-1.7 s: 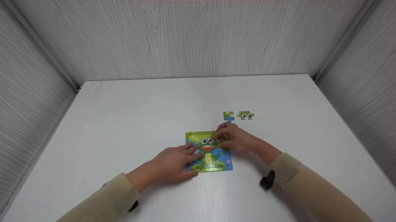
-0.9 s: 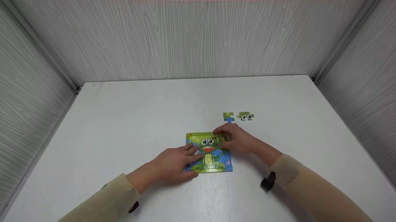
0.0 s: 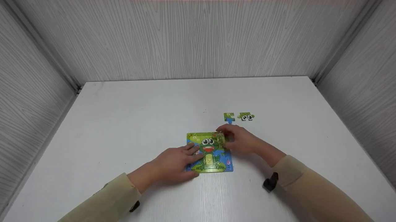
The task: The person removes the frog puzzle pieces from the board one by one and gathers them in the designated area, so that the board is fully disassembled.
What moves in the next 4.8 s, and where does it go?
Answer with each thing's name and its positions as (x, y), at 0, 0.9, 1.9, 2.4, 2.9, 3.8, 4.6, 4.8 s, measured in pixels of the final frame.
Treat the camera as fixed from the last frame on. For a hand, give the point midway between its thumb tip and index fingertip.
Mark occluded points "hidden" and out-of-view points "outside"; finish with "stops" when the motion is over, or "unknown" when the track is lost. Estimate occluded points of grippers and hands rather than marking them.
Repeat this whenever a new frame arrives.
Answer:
green and brown corner puzzle piece: (220, 138) (219, 139) (243, 114) (261, 108) (265, 115) (261, 117) stops
right hand: (217, 135) (217, 136) (242, 111) (261, 104) (264, 110) (260, 113) (262, 112) (263, 110)

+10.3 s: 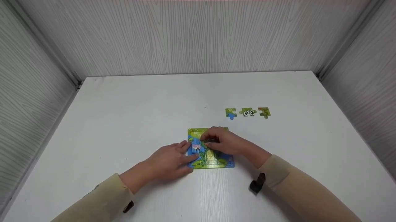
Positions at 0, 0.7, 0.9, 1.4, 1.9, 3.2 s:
blue puzzle piece with pink lotus: (198, 146) (197, 147) (197, 147) (197, 148) (197, 147) (198, 137)

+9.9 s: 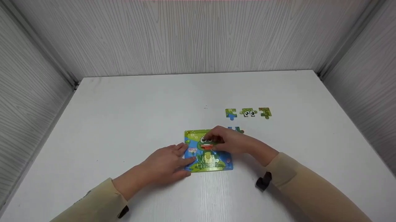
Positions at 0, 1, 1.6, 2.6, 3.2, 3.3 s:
left hand: (191, 163) (199, 166) unknown

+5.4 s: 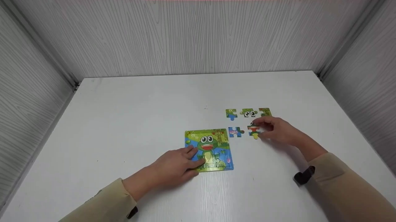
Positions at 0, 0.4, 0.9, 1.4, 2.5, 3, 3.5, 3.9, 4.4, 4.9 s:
right hand: (254, 127) (253, 126) (253, 126) (253, 125) (219, 144) (216, 147) stops

